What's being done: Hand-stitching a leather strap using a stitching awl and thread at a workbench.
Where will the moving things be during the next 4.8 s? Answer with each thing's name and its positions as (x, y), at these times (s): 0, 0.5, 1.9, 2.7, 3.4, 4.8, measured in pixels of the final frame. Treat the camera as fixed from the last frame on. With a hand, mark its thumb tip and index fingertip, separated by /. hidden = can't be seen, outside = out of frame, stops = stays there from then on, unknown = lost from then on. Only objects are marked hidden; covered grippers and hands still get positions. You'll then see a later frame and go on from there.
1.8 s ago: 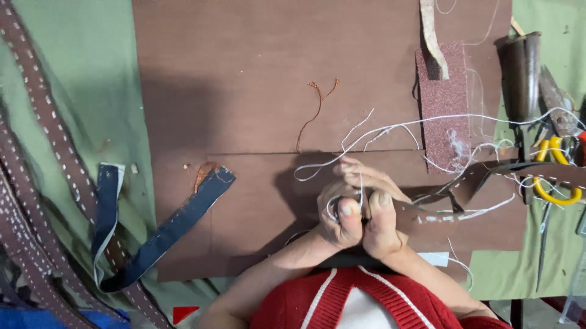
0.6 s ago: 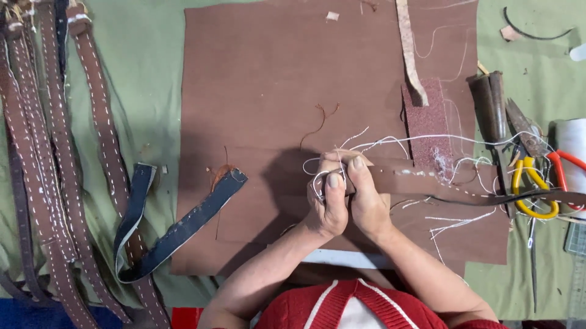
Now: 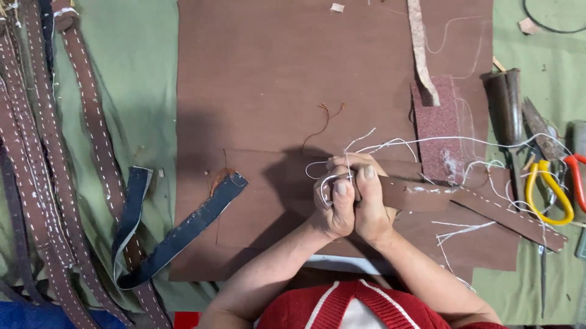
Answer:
brown stitched leather strap: (444, 197) (462, 184) (459, 208) (446, 208) (445, 209) (432, 196)
long white stitching thread: (430, 138) (466, 129) (470, 159) (460, 160) (456, 162) (441, 145)
left hand: (309, 172)/(324, 183) (299, 165)/(317, 176) (336, 175)/(352, 153) (354, 199)/(328, 153) (345, 175)/(327, 163) (318, 133)/(313, 129)
right hand: (365, 170)/(337, 161) (358, 185)/(348, 168) (366, 165)/(342, 166) (351, 165)/(331, 174) (347, 171)/(322, 192) (341, 163)/(324, 159)

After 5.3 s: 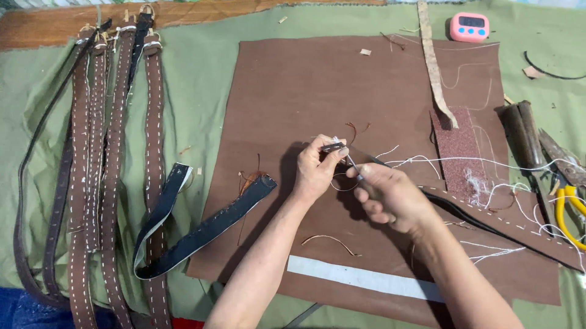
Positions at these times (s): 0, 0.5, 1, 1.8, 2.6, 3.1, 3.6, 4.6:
brown stitched leather strap: (449, 203) (457, 209) (448, 198) (451, 209) (454, 195) (445, 192) (435, 180) (440, 192)
wooden-handled stitching awl: (364, 183) (369, 189) (348, 166) (356, 196) hidden hidden hidden hidden
long white stitching thread: (449, 158) (452, 156) (462, 160) (480, 176) (475, 164) (451, 150) (437, 138) (479, 161)
left hand: (349, 149)/(342, 149) (346, 150)/(340, 150) (347, 148)/(347, 146) (360, 202)/(328, 180) (352, 163)/(360, 159) (350, 173)/(355, 170) (350, 192)/(353, 190) (325, 152)/(334, 159)
right hand: (360, 172)/(348, 173) (361, 169)/(350, 172) (347, 176)/(350, 159) (366, 172)/(354, 172) (359, 140)/(340, 151) (372, 150)/(345, 152) (376, 147)/(346, 151) (350, 173)/(342, 162)

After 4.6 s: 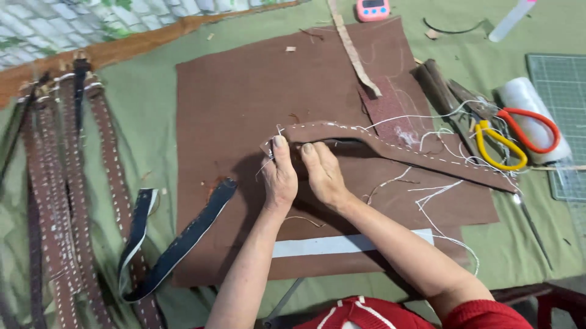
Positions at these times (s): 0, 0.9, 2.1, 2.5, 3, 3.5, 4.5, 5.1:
brown stitched leather strap: (385, 149) (390, 146) (388, 135) (387, 144) (397, 157) (405, 154) (404, 150) (408, 150)
wooden-handled stitching awl: hidden (307, 160) (397, 139) (410, 137) (437, 135) (355, 174) (362, 167) (363, 162)
long white stitching thread: (407, 116) (406, 121) (434, 125) (439, 125) (364, 132) (343, 146) (315, 159) (315, 159)
left hand: (279, 134)/(292, 140) (284, 141)/(281, 139) (298, 159)/(299, 152) (289, 155)/(289, 152) (301, 182)/(296, 175) (267, 174)/(267, 157) (313, 184)/(303, 173) (324, 188)/(319, 171)
right hand: (309, 150)/(302, 143) (308, 163)/(306, 178) (375, 143)/(387, 115) (387, 144)/(399, 141) (420, 144)/(430, 134) (345, 181)/(351, 170) (366, 163)/(354, 147) (373, 158)/(357, 144)

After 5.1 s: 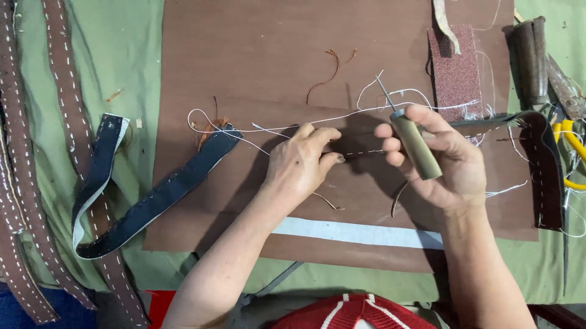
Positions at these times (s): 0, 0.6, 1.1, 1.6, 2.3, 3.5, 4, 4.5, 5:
brown stitched leather strap: (467, 130) (480, 125) (409, 136) (393, 138) (386, 140) (462, 131) (463, 135) (464, 134) (531, 130)
wooden-handled stitching awl: (410, 139) (420, 127) (419, 92) (417, 93) (402, 98) (345, 117) (349, 119) (350, 122) (344, 130)
knife with thick dark wooden handle: (530, 73) (530, 73) (530, 73) (530, 73) (530, 73) (532, 63) outside outside (378, 114)
left hand: (339, 158)/(337, 135) (342, 157)/(336, 136) (342, 156)/(336, 139) (342, 158)/(333, 138) (342, 159)/(332, 138) (351, 135)/(343, 108) (354, 140)/(347, 111) (351, 137)/(349, 118) (350, 137)/(348, 121)
right hand: (425, 137)/(408, 112) (419, 131)/(395, 113) (401, 88)/(399, 94) (393, 93)/(393, 98) (376, 101)/(380, 115) (523, 85)/(548, 77) outside (573, 54)/outside (461, 141)/(431, 93)

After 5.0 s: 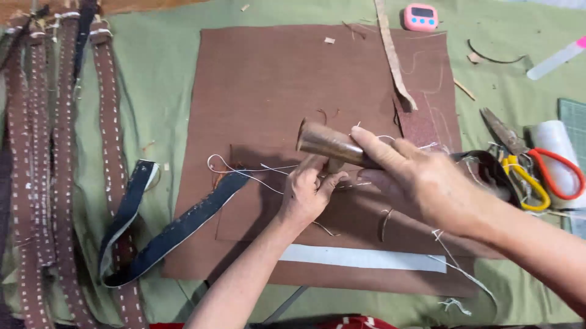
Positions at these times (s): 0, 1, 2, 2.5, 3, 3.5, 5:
brown stitched leather strap: (467, 158) (461, 158) (443, 158) (396, 169) (432, 160) (432, 161) (380, 174)
wooden-handled stitching awl: (334, 166) (334, 162) (351, 159) (344, 156) (347, 154) (352, 156) (387, 153)
knife with thick dark wooden handle: (357, 152) (458, 110) stops
left hand: (339, 172)/(336, 159) (343, 177)/(330, 157) (326, 175)/(323, 172) (326, 176)/(323, 172) (325, 176)/(322, 171) (327, 177)/(323, 170) (334, 184)/(322, 173)
right hand: (419, 168)/(392, 135) (355, 176)/(357, 128) (349, 160)/(355, 137) (350, 162)/(355, 133) (343, 162)/(354, 133) (346, 164)/(359, 140) (380, 164)/(386, 140)

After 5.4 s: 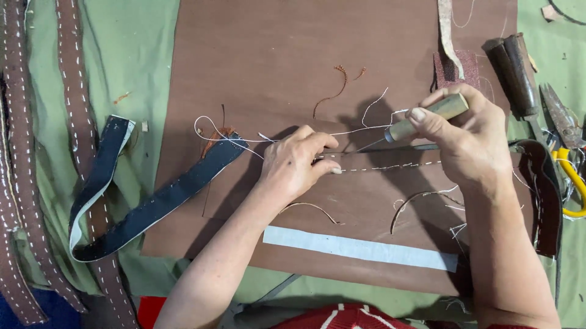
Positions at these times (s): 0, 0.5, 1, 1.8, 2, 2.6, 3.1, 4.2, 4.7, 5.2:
brown stitched leather strap: (426, 155) (422, 155) (401, 160) (465, 152) (465, 155) (414, 162) (435, 160) (479, 162) (478, 154) (454, 156)
wooden-handled stitching awl: (419, 121) (415, 121) (407, 133) (357, 135) (359, 133) (375, 155) (363, 146) (368, 154) (382, 170) (393, 204)
knife with thick dark wooden handle: (516, 84) (516, 84) (516, 84) (518, 76) (521, 71) (436, 138) (475, 84) (527, 74) (523, 92) (523, 92)
left hand: (338, 167)/(334, 146) (339, 167)/(334, 146) (344, 165)/(339, 137) (365, 156)/(356, 131) (366, 156)/(359, 130) (379, 165)/(375, 146) (370, 157)/(367, 138) (378, 165)/(370, 145) (368, 173)/(377, 151) (353, 169)/(354, 148)
right hand: (411, 112)/(425, 107) (407, 113)/(421, 107) (386, 141)/(407, 121) (505, 95)/(532, 75) (507, 87)/(529, 74) (420, 163)/(417, 97) (450, 162)/(441, 105) (502, 90)/(527, 49) (391, 184)/(373, 149) (399, 186)/(375, 183)

